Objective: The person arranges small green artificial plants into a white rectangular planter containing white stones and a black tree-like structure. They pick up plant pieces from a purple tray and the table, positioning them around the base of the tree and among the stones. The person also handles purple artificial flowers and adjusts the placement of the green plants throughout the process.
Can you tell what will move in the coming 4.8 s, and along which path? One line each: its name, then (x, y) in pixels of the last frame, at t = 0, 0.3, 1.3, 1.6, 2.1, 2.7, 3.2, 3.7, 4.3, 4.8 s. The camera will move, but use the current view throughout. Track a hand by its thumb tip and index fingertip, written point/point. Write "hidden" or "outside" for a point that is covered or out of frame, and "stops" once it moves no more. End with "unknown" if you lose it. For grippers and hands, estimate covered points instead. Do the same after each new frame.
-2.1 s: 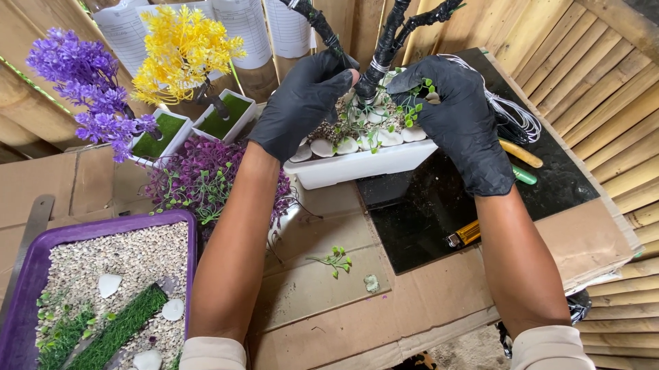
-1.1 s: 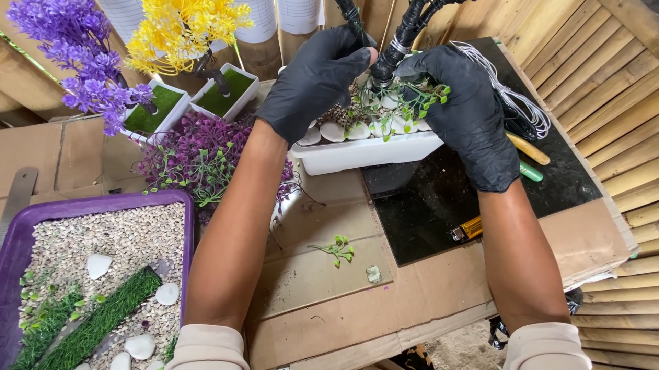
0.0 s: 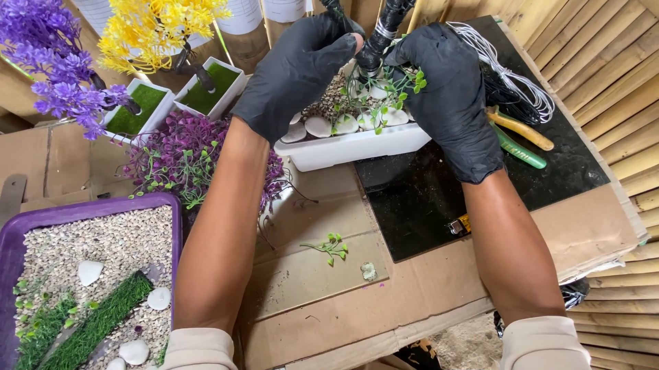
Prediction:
green plastic sprig: (404, 84) (402, 84) (401, 77) (400, 78) (400, 71) stops
left hand: (357, 37)/(351, 55) (363, 35)/(368, 43) (363, 34)/(369, 39) (365, 36)/(369, 40) (361, 8)/(351, 19) (383, 114)/(363, 88) (293, 335)/(303, 290) (288, 279)/(277, 252) (248, 265)/(243, 258) (244, 264)/(230, 259)
right hand: (408, 75)/(396, 61) (385, 64)/(396, 52) (397, 72)/(400, 54) (390, 55)/(395, 56) (421, 109)/(430, 68) (531, 224)/(515, 190) (328, 251)/(329, 236) (310, 203)/(314, 196) (327, 199)/(346, 203) (347, 210)/(350, 197)

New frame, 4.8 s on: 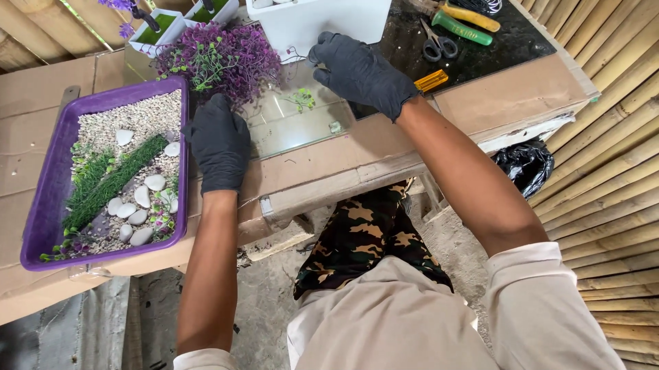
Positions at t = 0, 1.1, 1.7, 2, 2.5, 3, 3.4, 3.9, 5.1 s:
left hand: (234, 116)/(223, 108) (236, 109)/(233, 94) (252, 113)/(244, 87) (244, 111)/(244, 86) (249, 122)/(245, 105) (253, 119)/(244, 105) (246, 89)/(245, 70) (231, 56)/(237, 65) (143, 42)/(140, 42)
right hand: (313, 72)/(315, 62) (276, 83)/(276, 80) (286, 76)/(286, 70) (280, 70)/(280, 66) (261, 4)/(258, 7) (259, 46)/(256, 31) (277, 107)/(276, 103) (288, 107)/(284, 94) (213, 69)/(193, 43)

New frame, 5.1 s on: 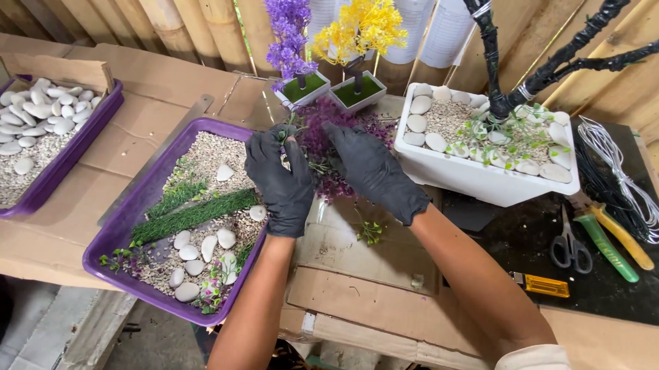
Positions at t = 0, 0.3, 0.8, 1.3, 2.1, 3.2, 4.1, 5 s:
green plastic sprig: (371, 232) (371, 232) (371, 232) (371, 232) (371, 232) (371, 232) (450, 262) (457, 261)
green plastic sprig: (288, 136) (312, 168) (346, 235) (346, 235) (346, 235) hidden hidden hidden
green plastic sprig: hidden hidden hidden hidden (301, 159) (348, 249) hidden hidden
green plastic sprig: hidden hidden hidden (336, 156) (339, 138) (343, 182) (400, 201) (443, 207)
left hand: (288, 137)/(286, 133) (296, 172)/(303, 168) (323, 211)/(321, 186) (333, 177)/(323, 165) (293, 170)/(296, 167) (335, 267)/(338, 239) (432, 279)/(442, 244) (428, 213)/(415, 200)
right hand: (331, 162)/(327, 134) (339, 167)/(328, 148) (339, 162)/(326, 156) (343, 147)/(343, 128) (347, 141)/(350, 120) (359, 183)/(350, 173) (428, 214)/(425, 190) (451, 209)/(448, 192)

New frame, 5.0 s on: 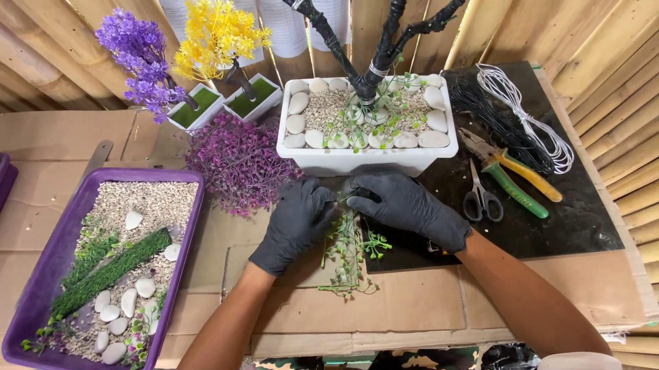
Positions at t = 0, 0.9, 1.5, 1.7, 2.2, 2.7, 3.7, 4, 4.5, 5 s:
green plastic sprig: (345, 197) (251, 93) (309, 46) (300, 42) (296, 44) (303, 53) (308, 43) stops
left hand: (339, 204)/(324, 196) (294, 117)/(283, 109) (340, 71)/(335, 69) (333, 68)/(333, 69) (334, 65)/(332, 65) (338, 71)/(336, 72) (284, 42)/(270, 37) (249, 25)/(243, 30) (288, 118)/(289, 134) (291, 85)/(300, 107)
right hand: (347, 200)/(347, 182) (353, 201)/(350, 187) (351, 197)/(345, 183) (352, 199)/(348, 185) (353, 199)/(348, 186) (343, 197)/(340, 184) (348, 199)/(356, 201) (346, 199)/(344, 189) (501, 86)/(493, 76) (457, 121)/(462, 104)

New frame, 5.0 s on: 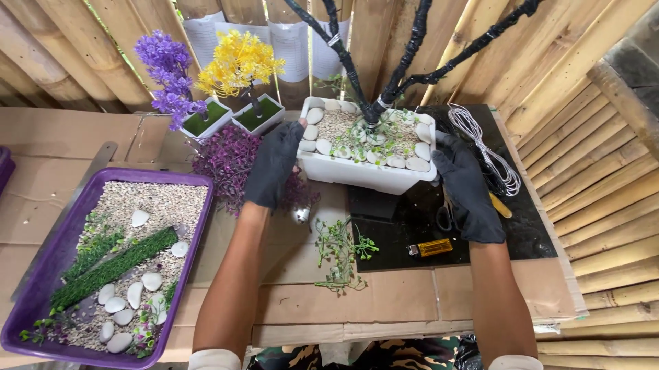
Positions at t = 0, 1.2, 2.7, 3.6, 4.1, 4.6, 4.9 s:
white planter with black tree: (368, 144) (377, 151) (348, 150) (371, 144) stops
left hand: (312, 114)/(312, 130) (331, 55)/(342, 87) (323, 188)/(296, 161) (299, 112)/(314, 118) (294, 157)/(300, 151) (308, 198)/(299, 199) (347, 228)/(340, 212)
right hand: (434, 150)/(438, 138) (381, 215)/(390, 187) (405, 103)/(403, 98) (422, 144)/(431, 129) (417, 177)/(424, 169) (368, 222)/(368, 211) (376, 208)/(377, 203)

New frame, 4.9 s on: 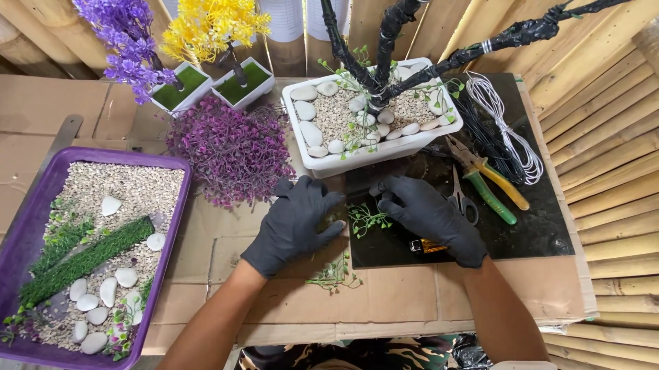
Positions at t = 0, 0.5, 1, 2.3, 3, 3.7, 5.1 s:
green plastic sprig: (368, 220) (363, 210) (360, 239) (369, 224) (366, 227) (360, 222) hidden
green plastic sprig: hidden hidden hidden hidden (337, 231) (334, 224) (395, 198)
left hand: (343, 222)/(337, 203) (350, 217)/(344, 204) (354, 225)/(346, 219) (347, 218)/(337, 208) (342, 212)/(334, 209) (319, 228)/(310, 225) (382, 206)/(380, 194)
right hand: (378, 199)/(380, 192) (370, 191)/(368, 181) (367, 221)/(368, 210) (380, 194)/(379, 194) (378, 253)/(390, 236) (371, 214)/(374, 204) (377, 202)/(376, 191)

